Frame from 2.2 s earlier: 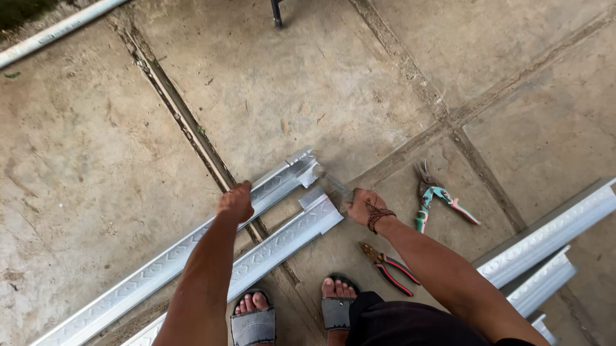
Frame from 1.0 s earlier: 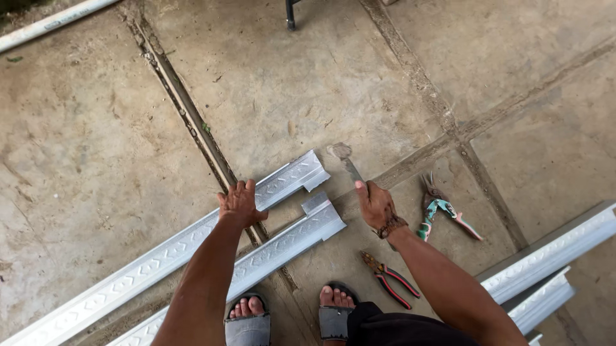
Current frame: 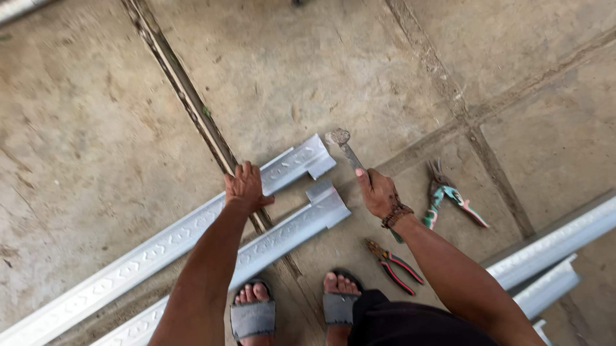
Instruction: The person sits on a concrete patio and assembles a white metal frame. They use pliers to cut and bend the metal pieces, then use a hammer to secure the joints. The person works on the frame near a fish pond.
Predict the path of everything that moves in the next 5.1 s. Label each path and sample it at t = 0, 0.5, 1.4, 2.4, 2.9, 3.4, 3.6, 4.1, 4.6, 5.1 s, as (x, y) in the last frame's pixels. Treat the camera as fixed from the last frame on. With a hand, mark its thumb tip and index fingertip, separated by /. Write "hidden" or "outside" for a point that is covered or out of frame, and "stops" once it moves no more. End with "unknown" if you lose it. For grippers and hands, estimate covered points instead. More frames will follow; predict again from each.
hammer with dark metal handle: (357, 166) (345, 170) (342, 174) (359, 180) (352, 181) (344, 188) (350, 182) (355, 176) (352, 182) (346, 178)
right hand: (357, 171)/(365, 183) (347, 176)/(360, 184) (345, 178)/(357, 185) (359, 186)/(368, 191) (353, 188)/(366, 195) (351, 188)/(362, 194) (350, 189)/(362, 196) (356, 184)/(367, 193) (354, 188)/(365, 194) (349, 182)/(362, 192)

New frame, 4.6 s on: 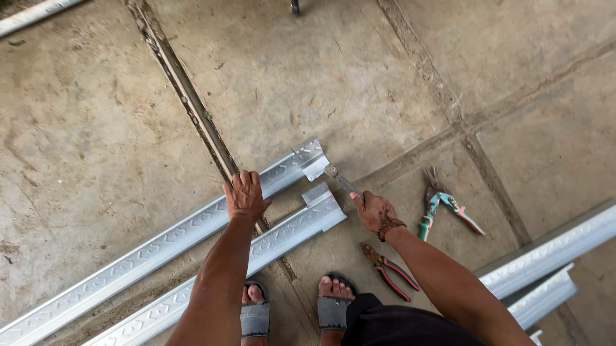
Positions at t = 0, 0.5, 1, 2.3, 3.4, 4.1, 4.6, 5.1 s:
hammer with dark metal handle: (349, 187) (344, 183) (343, 186) (337, 189) (339, 181) (349, 171) (343, 174) (350, 177)
right hand: (351, 194)/(363, 200) (347, 187)/(360, 198) (347, 192)/(362, 199) (341, 192)/(358, 201) (341, 188)/(352, 196) (352, 179)/(361, 186) (347, 182)/(360, 193) (354, 187)/(363, 194)

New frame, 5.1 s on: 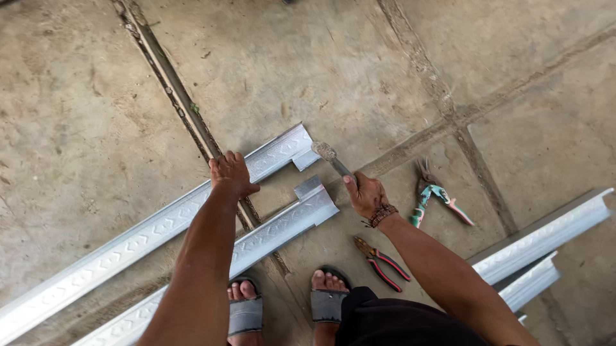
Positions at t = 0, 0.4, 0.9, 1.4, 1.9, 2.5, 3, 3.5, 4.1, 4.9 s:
long embossed silver metal channel: (162, 228) (156, 230) (161, 224) (140, 231) (71, 278) (53, 288) (67, 280) (77, 276) (85, 277) (130, 240)
hammer with dark metal handle: (343, 170) (349, 167) (388, 190) (408, 233) stops
red and black pliers: (379, 261) (379, 261) (379, 261) (373, 255) (399, 201) (393, 202) (380, 213) (373, 204) (368, 205) (363, 204)
left hand: (262, 191)/(236, 159) (260, 189)/(234, 159) (256, 189)/(231, 160) (244, 193)/(230, 153) (242, 191)/(227, 140) (248, 189)/(232, 135) (244, 196)/(222, 146) (240, 203)/(221, 152) (236, 217)/(216, 161) (243, 211)/(222, 161)
right hand: (346, 180)/(355, 187) (349, 174)/(357, 184) (383, 200)/(397, 201) (367, 269)/(378, 252) (386, 195)/(393, 200) (382, 191)/(371, 178) (367, 203)/(355, 188) (353, 188)/(367, 175) (352, 198)/(351, 193) (353, 203)/(358, 202)

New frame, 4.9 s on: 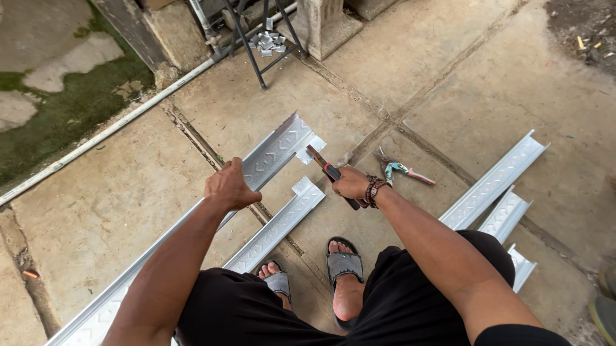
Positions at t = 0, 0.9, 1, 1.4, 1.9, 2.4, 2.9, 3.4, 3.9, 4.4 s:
long embossed silver metal channel: (188, 226) (187, 227) (190, 226) (218, 216) (200, 219) (211, 243) (201, 264) (197, 265) (196, 268) (193, 268)
hammer with dark metal handle: (349, 165) (349, 165) (349, 165) (349, 165) (349, 165) (349, 165) (353, 168) (313, 154) (308, 154) (302, 158)
red and black pliers: (331, 173) (326, 181) (327, 181) (327, 182) (373, 184) (368, 227) (362, 219) stops
left hand: (256, 198)/(238, 171) (254, 198)/(240, 174) (254, 198)/(240, 174) (254, 198)/(240, 173) (257, 200)/(238, 173) (264, 212)/(248, 193) (274, 212)/(254, 194) (273, 210)/(254, 200) stops
right hand: (335, 188)/(340, 189) (329, 200)/(331, 193) (332, 199)/(331, 192) (333, 198)/(331, 193) (385, 194)/(387, 192) (376, 249)/(374, 229) (389, 214)/(396, 205) (338, 192)/(349, 195) (329, 192)/(341, 193) (323, 193)/(337, 193)

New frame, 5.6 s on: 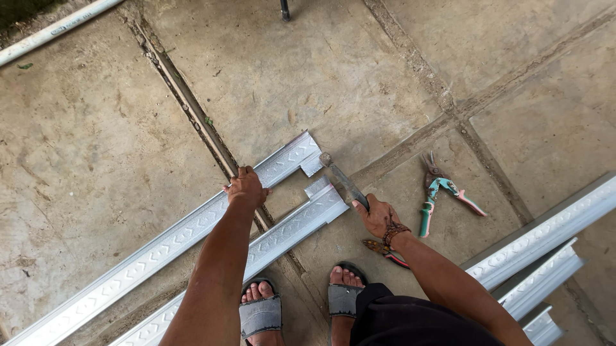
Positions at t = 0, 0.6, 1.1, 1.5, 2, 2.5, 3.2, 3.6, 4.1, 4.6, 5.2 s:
long embossed silver metal channel: (175, 240) (166, 246) (87, 289) stops
hammer with dark metal handle: (347, 185) (385, 184) (377, 227) stops
left hand: (270, 190)/(246, 171) (268, 197)/(244, 169) (272, 203)/(250, 190) outside/(483, 339) (251, 248)/(221, 218) (219, 263)/(162, 215) (186, 217)/(118, 190) (198, 231)/(144, 200) (217, 199)/(164, 166) (135, 247)/(43, 218) (161, 270)/(81, 234)
right hand: (355, 202)/(368, 205) (389, 201)/(403, 200) (373, 150)/(383, 137) (260, 181)/(252, 157) (255, 205)/(246, 191) (220, 196)/(222, 166) (208, 170)/(189, 127) (246, 145)/(233, 103) (262, 148)/(255, 107) (267, 175)/(264, 137) (269, 180)/(270, 146)

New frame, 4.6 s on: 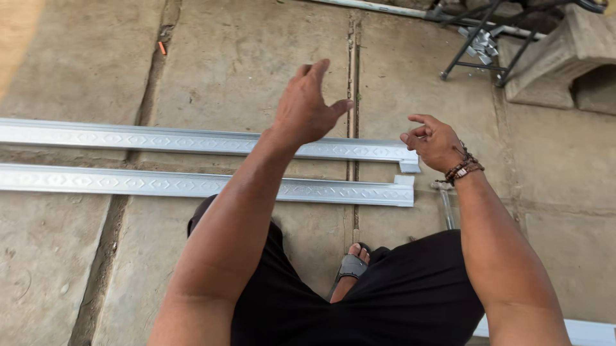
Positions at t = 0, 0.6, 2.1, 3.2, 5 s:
left hand: (349, 105)/(323, 60) (342, 129)/(322, 82) (341, 137)/(326, 94) (340, 143)/(326, 102) unknown
right hand: (402, 139)/(410, 120) (407, 139)/(413, 126) (396, 142)/(402, 131) (352, 156)/(358, 140) (214, 7)/(225, 14)

